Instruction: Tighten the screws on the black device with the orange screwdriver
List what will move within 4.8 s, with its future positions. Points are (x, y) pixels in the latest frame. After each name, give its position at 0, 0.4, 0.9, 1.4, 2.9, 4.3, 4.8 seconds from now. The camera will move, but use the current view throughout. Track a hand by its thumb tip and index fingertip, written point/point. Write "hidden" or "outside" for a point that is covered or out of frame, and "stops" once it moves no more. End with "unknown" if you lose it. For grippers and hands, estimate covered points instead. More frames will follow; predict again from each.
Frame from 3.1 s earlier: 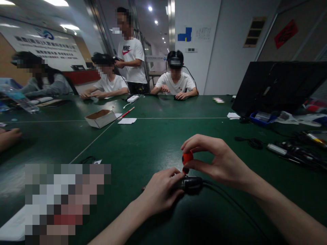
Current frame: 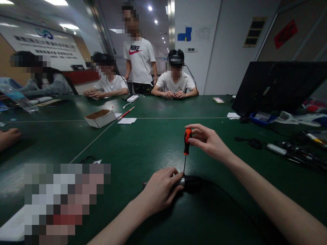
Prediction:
orange and black screwdriver: (186, 149) (188, 150) (190, 150) (192, 149) (189, 149) (192, 161) (190, 170)
left hand: (180, 187)/(183, 179) (181, 188)/(184, 179) (184, 190)/(186, 180) (184, 190)/(185, 180) (184, 190)/(185, 181) (183, 190)/(184, 182) (183, 190)/(182, 187)
right hand: (188, 142)/(186, 131) (188, 141)/(190, 131) (188, 138)/(190, 131) (188, 138)/(193, 131) (189, 138)/(188, 131) (184, 169)/(186, 169) (186, 178)/(184, 180)

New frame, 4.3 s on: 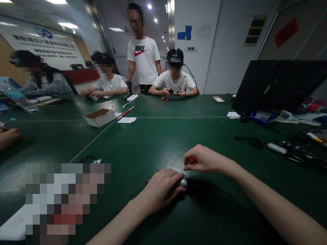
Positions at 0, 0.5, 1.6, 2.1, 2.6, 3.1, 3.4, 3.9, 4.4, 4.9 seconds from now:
orange and black screwdriver: (193, 161) (190, 169) (228, 203) (281, 194) outside (195, 160) (185, 157) (194, 163) (204, 170) (216, 178)
black and silver corded device: (183, 183) (183, 184) (198, 198) (269, 186) (320, 177) outside stops
left hand: (183, 189)/(184, 181) (184, 189)/(183, 186) (191, 204)/(193, 189) (186, 195)/(190, 187) (184, 189)/(186, 183) (183, 189)/(184, 185) (183, 189)/(185, 185) (183, 189)/(185, 184) (175, 173)/(180, 174) (176, 174)/(181, 178)
right hand: (184, 168)/(186, 168) (186, 177)/(184, 179) (217, 205)/(213, 198) unknown

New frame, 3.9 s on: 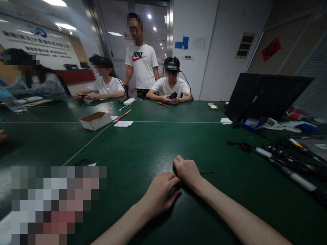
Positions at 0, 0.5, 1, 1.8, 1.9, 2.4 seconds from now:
orange and black screwdriver: (189, 167) (198, 173) (210, 181) (211, 180) (211, 181) (190, 183)
left hand: (179, 192)/(180, 188) (171, 176)/(176, 177) (172, 177)/(176, 181) (175, 172)/(178, 176) (175, 172)/(177, 176) (177, 172)/(177, 178)
right hand: (173, 173)/(173, 165) (177, 172)/(176, 173) (177, 174)/(175, 173) (176, 172)/(176, 174) (177, 172)/(175, 174) (182, 176)/(180, 178)

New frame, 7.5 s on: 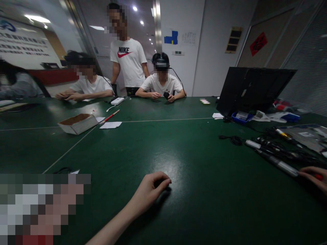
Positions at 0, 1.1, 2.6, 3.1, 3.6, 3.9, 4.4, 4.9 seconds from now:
orange and black screwdriver: (319, 177) (322, 178) hidden (316, 172) (261, 166) (228, 162) (178, 189) (180, 187)
black and silver corded device: (288, 168) (288, 168) hidden (286, 167) (240, 166) (211, 165) (163, 197) (163, 197)
left hand: (171, 180)/(172, 186) (171, 180)/(172, 186) (171, 181)/(172, 188) (171, 181)/(172, 188) (172, 182)/(173, 189) (171, 185)/(174, 188) (164, 208)/(169, 192) (163, 208)/(166, 193)

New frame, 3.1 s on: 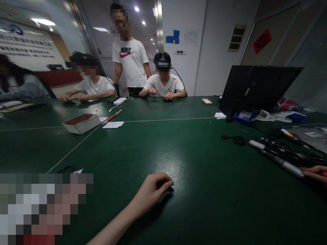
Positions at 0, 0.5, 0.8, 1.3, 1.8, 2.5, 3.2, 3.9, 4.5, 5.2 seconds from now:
orange and black screwdriver: (324, 174) (265, 167) (231, 163) (179, 190) (182, 187) (188, 176) (179, 161) (176, 177) (170, 186) (169, 189)
black and silver corded device: (292, 169) (244, 167) (213, 165) (165, 197) (165, 197) (169, 194) (170, 195) (169, 196) (163, 194) (163, 195)
left hand: (173, 181)/(174, 189) (174, 182)/(175, 189) (173, 185)/(175, 189) (166, 209)/(171, 192) (165, 209)/(168, 193) (166, 203)/(169, 192) (169, 202)/(172, 199) (172, 200)/(174, 202) (174, 198)/(172, 200) (171, 199)/(173, 200)

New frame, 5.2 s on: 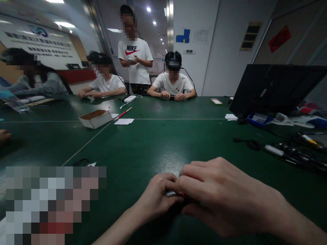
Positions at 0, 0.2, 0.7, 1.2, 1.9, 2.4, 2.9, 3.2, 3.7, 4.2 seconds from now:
orange and black screwdriver: (184, 190) (184, 190) (187, 189) (184, 178) (186, 173) (188, 173) (191, 170) (190, 174) (189, 172) (187, 172)
black and silver corded device: (173, 195) (173, 195) (178, 198) (177, 188) (178, 187) stops
left hand: (182, 199)/(184, 200) (182, 197)/(183, 202) (175, 206)/(183, 204) (176, 190)/(184, 189) (178, 189)/(186, 186) stops
right hand: (188, 205)/(183, 197) (192, 197)/(187, 197) (189, 196)/(188, 190) (185, 181)/(186, 178) (189, 177)/(185, 175) (188, 177)/(187, 173) (186, 175)/(189, 173) (193, 179)/(187, 178) (189, 177)/(190, 174) (192, 174)/(189, 175)

